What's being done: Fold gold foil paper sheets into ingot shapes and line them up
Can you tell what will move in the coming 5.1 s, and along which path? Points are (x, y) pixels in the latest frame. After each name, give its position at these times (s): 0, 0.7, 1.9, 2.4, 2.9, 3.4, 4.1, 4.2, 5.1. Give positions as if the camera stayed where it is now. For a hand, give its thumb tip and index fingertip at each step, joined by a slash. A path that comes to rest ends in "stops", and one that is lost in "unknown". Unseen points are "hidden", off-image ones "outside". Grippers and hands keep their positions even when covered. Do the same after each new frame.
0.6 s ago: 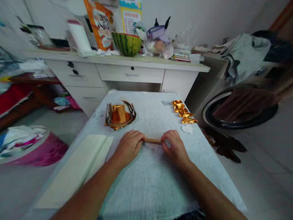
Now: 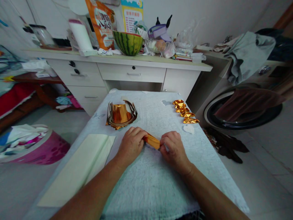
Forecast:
gold foil paper sheet with white back: (153, 142) (152, 143) (151, 148) (151, 146) (152, 147) stops
left hand: (141, 140)/(147, 139) (145, 148)/(150, 150) (147, 158)/(152, 158) (147, 154)/(150, 157) (150, 151)/(150, 156) (151, 149)/(150, 154) stops
right hand: (165, 146)/(160, 146) (166, 146)/(157, 142) (156, 160)/(156, 158) (152, 160)/(153, 159) (154, 157)/(154, 156) (161, 159)/(156, 155) (154, 155)/(157, 157) stops

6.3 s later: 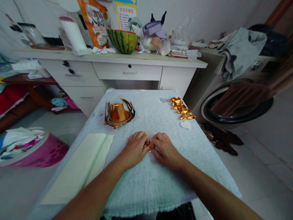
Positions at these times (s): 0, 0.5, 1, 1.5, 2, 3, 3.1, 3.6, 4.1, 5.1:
left hand: (147, 146)/(148, 147) (147, 146)/(147, 147) (144, 148)/(147, 148) (142, 148)/(147, 148) (142, 147)/(147, 147) (144, 147)/(147, 147) (146, 147)/(148, 148) (146, 147)/(142, 128) (146, 145)/(142, 120) (144, 140)/(147, 128)
right hand: (154, 151)/(152, 150) (149, 148)/(151, 146) (148, 148)/(149, 146) (154, 150)/(151, 136) (151, 151)/(153, 135) (151, 151)/(155, 129) (151, 151)/(154, 130) (150, 135)/(148, 123) (151, 133)/(149, 132) (152, 127)/(149, 129)

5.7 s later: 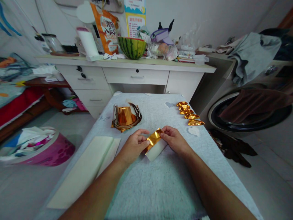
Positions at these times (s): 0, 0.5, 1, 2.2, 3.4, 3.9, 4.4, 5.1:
left hand: (151, 142)/(150, 134) (146, 142)/(149, 141) (148, 144)/(155, 141) (149, 146)/(155, 143) stops
right hand: (159, 135)/(161, 136) (160, 140)/(159, 139) (160, 140)/(156, 140) (161, 143)/(156, 144) (165, 145)/(155, 145) (166, 148)/(154, 144) (168, 148)/(158, 146) (162, 150)/(154, 143)

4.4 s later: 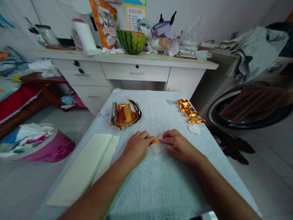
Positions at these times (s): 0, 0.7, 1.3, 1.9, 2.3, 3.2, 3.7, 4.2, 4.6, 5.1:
gold foil paper sheet with white back: (155, 144) (153, 144) (154, 144) (154, 144) (154, 145) (153, 145) (159, 138) (160, 140) (159, 140) (158, 138)
left hand: (149, 144)/(155, 140) (150, 143)/(154, 141) (149, 143)/(154, 141) (148, 142)/(155, 139) (147, 141)/(154, 135) (148, 141)/(149, 142) (147, 145)/(151, 147) (154, 147)/(158, 146) (153, 149)/(159, 145) (151, 144)/(158, 143)
right hand: (169, 145)/(158, 144) (162, 147)/(154, 140) (162, 146)/(155, 142) (163, 141)/(162, 139) (164, 142)/(162, 141) (162, 144)/(159, 140) (167, 138)/(164, 133) (167, 139)/(163, 135) (161, 144)/(160, 137) (158, 153)/(157, 144)

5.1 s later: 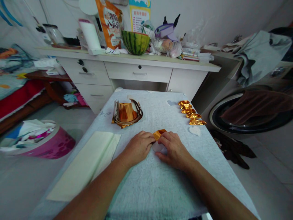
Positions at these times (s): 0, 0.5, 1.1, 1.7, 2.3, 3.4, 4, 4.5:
right hand: (158, 153)/(157, 145) (156, 152)/(156, 144) (158, 148)/(155, 146) (158, 147)/(155, 149) (158, 144)/(159, 146) stops

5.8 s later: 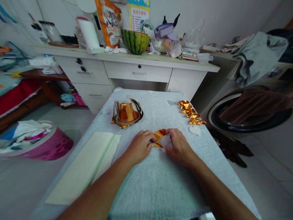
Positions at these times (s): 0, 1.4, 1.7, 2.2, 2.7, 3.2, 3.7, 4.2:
gold foil paper sheet with white back: (160, 139) (157, 141) (158, 141) (158, 141) (158, 140) (156, 140) (154, 142) (154, 143)
left hand: (152, 144)/(156, 144) (148, 138)/(153, 139) (145, 143)/(155, 140) (150, 142)/(153, 141) (149, 142)/(153, 144) (148, 136)/(153, 134) (147, 138)/(150, 139) (147, 140)/(153, 142)
right hand: (168, 145)/(165, 134) (168, 141)/(162, 141) (170, 141)/(161, 141) (166, 139)/(162, 140) (165, 141)/(164, 139) (164, 141)/(162, 141) (161, 143)/(157, 145) (164, 149)/(159, 149)

